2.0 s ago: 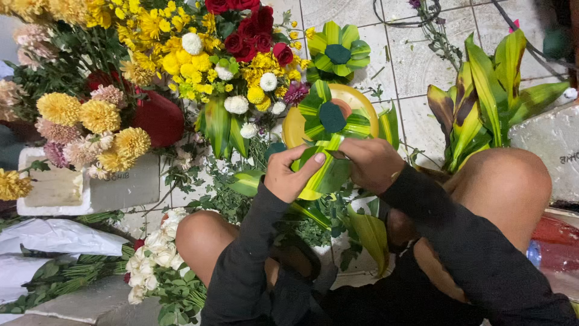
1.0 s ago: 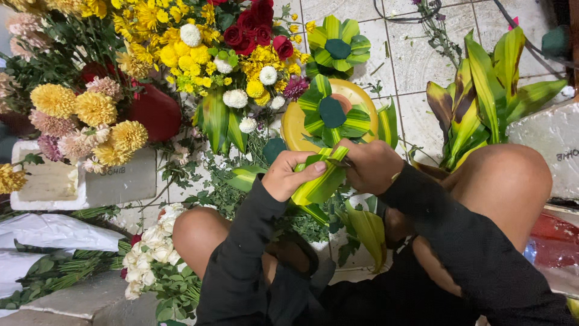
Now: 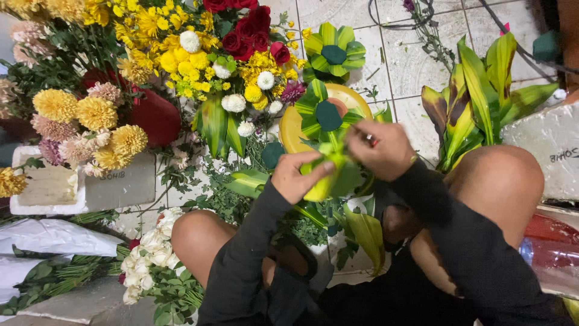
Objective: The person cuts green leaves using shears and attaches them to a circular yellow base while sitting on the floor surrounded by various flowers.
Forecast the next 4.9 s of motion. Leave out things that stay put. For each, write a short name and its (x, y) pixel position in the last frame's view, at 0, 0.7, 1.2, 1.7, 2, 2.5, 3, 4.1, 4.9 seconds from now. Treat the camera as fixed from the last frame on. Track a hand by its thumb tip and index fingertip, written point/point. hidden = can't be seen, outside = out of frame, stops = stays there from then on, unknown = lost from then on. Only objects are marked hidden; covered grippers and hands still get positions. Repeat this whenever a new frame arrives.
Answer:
red utility knife: (366, 138) (376, 131) (372, 103) (370, 84) (362, 88) (357, 87) hidden (317, 134) hidden
short striped leaf piece: (327, 172) (298, 127) (329, 117) (326, 138) (336, 154) (341, 161) (332, 151) (309, 143) (306, 133)
short striped leaf piece: hidden hidden (330, 84) (363, 101) (350, 98) stops
left hand: (333, 165)/(328, 176) (292, 123)/(301, 125) (308, 116)/(305, 104) (307, 132)/(300, 121) (323, 145)/(325, 133) (330, 149)/(333, 128) (324, 140)/(319, 121) (311, 133)/(311, 142) (300, 140)/(301, 131)
right hand: (350, 135)/(346, 135) (346, 121)/(349, 127) (344, 95)/(352, 100) (374, 98)/(381, 105) (365, 91)/(371, 97) (361, 93)/(365, 96) (358, 88)/(363, 79) (325, 129)/(317, 134) (320, 138)/(317, 137)

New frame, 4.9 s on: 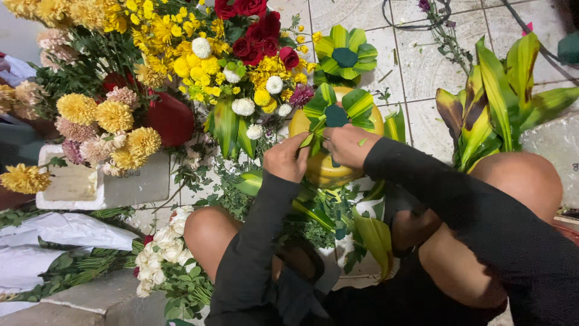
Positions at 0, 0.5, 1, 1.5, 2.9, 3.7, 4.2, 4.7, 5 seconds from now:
red utility knife: hidden hidden hidden (338, 124) hidden (402, 156) (393, 153) (395, 155) (401, 154)
short striped leaf piece: (313, 138) (335, 146) (314, 147) (311, 152) (304, 134) (327, 86) (343, 93) (343, 99) (337, 95)
left hand: (307, 144)/(308, 136) (327, 148)/(332, 137) (313, 144)/(307, 131) (317, 143)/(315, 139) (316, 140)/(291, 116) (330, 89)/(315, 76) (338, 91)/(332, 82) (340, 98)/(333, 87) (337, 86)/(335, 64)
right hand: (327, 142)/(324, 142) (338, 126)/(343, 119) (321, 134)/(322, 118) (320, 129)/(312, 124) (331, 116)/(325, 124) (358, 155)/(346, 138) (345, 153)/(340, 143) (347, 156)/(340, 142) (350, 154)/(344, 144)

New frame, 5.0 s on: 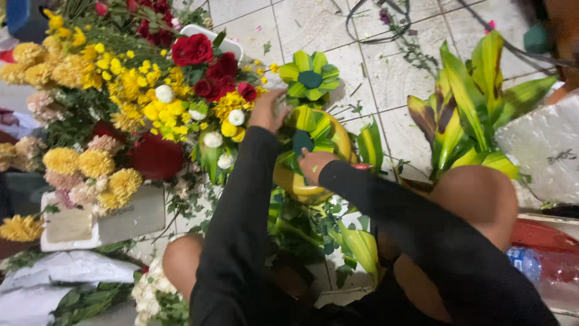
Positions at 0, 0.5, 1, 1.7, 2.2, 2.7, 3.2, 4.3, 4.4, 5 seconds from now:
red utility knife: (360, 167) (312, 149) (202, 181) (240, 181) (299, 147) (310, 139) (311, 140) (190, 223) (186, 221) (179, 219)
leaf rosette with foam center: (302, 142) (298, 141) (298, 141) (295, 141) (370, 104) (366, 70) (349, 78) stops
broad green striped leaf: (370, 145) (370, 145) (370, 145) (370, 145) (370, 145) (370, 145) (370, 145) (364, 132) (331, 144) (298, 209)
left hand: (291, 110)/(286, 90) (275, 171)/(280, 163) (224, 186)/(225, 191) (259, 184)/(255, 188) (310, 159)/(301, 164) (316, 150)/(307, 151) (317, 150)/(309, 156) (213, 227)/(211, 228) (209, 224)/(203, 225) (193, 237)/(190, 230)
right hand: (312, 172)/(307, 163) (289, 120)/(290, 120) (349, 149)/(352, 143) (313, 156)/(306, 148) (383, 131)/(383, 130) (377, 96)/(375, 91) (375, 92)/(373, 88) (368, 145)/(376, 133) (339, 167)/(341, 149) (308, 212)/(309, 200)

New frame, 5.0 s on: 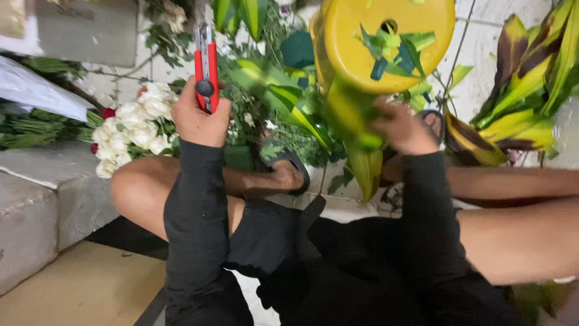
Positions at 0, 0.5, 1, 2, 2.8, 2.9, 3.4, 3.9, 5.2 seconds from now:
red utility knife: (206, 68) (257, 79) (265, 73) (264, 70) (264, 70) (264, 71) (265, 71) (271, 74) (330, 39)
broad green striped leaf: (355, 113) (418, 53) (418, 53) (418, 53) (418, 53) (418, 53) (418, 53) (416, 55) (398, 53)
yellow-green leaf: (365, 170) (365, 170) (352, 180) (463, 28) (477, 81) (478, 90) (503, 92) stops
left hand: (220, 103)/(220, 90) (256, 114)/(254, 104) (264, 107)/(262, 96) (265, 104)/(262, 93) (266, 102)/(261, 96) (266, 101)/(260, 98) (265, 103)/(259, 99) (273, 105)/(263, 100) (355, 72)/(348, 59)
right hand: (372, 122)/(372, 108) (436, 90)/(459, 80) (358, 149)/(368, 143) (449, 20)/outside (467, 96)/(487, 95) (462, 105)/(482, 104) (462, 102)/(481, 101) (426, 93)/(405, 82) (395, 82)/(411, 55)

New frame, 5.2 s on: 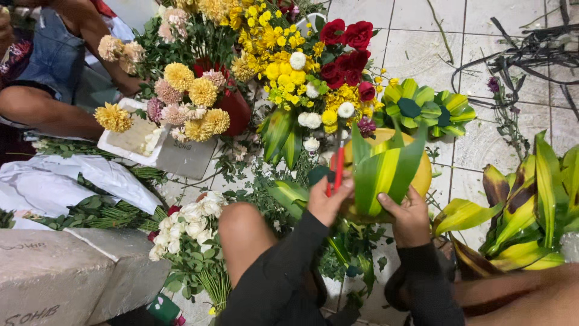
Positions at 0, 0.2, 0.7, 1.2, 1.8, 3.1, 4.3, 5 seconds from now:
red utility knife: (337, 165) (338, 161) (382, 179) (371, 167) (383, 172) (410, 170) (383, 194) (439, 166)
broad green striped leaf: (385, 177) (377, 172) (404, 188) (389, 193) (391, 186) (369, 189) (372, 192) (377, 207)
left hand: (353, 184)/(350, 177) (355, 188)/(346, 182) (380, 196)/(373, 187) (371, 193)/(365, 188) (371, 198)/(369, 186) (365, 184)/(363, 181) (354, 186)/(360, 183) (367, 191)/(372, 191)
right hand: (385, 194)/(395, 179) (364, 194)/(376, 178) (422, 173)/(421, 145) (400, 182)/(394, 178) (372, 183)/(382, 180) (393, 179)/(394, 178) (384, 204)/(391, 215) (416, 169)/(417, 174)

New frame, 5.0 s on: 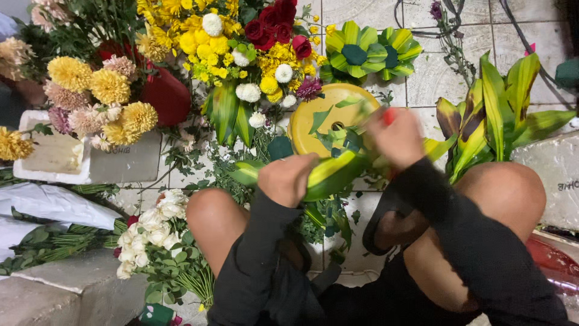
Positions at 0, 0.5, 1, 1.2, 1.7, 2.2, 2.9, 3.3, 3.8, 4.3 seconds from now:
red utility knife: (385, 119) (364, 138) (374, 139) (319, 160) (337, 162) (362, 161) (381, 131) (352, 144) (373, 145) (335, 185)
broad green striped leaf: (333, 175) (317, 171) (324, 147) (336, 145) (334, 143) (332, 147) (332, 170) (319, 160) (310, 113) (283, 124)
left hand: (316, 163)/(322, 161) (309, 159)/(316, 149) (308, 155)/(311, 156) (315, 162)/(314, 168) (310, 159)/(314, 151) (314, 163)/(316, 159) (313, 159)/(319, 164) (309, 162)/(311, 154) (337, 177)/(336, 168) (295, 153)/(301, 174)
right hand: (363, 126)/(366, 132) (338, 158)/(343, 159) (357, 128)/(353, 128) (332, 166)/(329, 157) (339, 169)/(344, 168) (340, 164)/(353, 173) (373, 138)/(384, 138) (335, 143)/(341, 173) (341, 140)/(335, 153) (317, 186)/(319, 192)

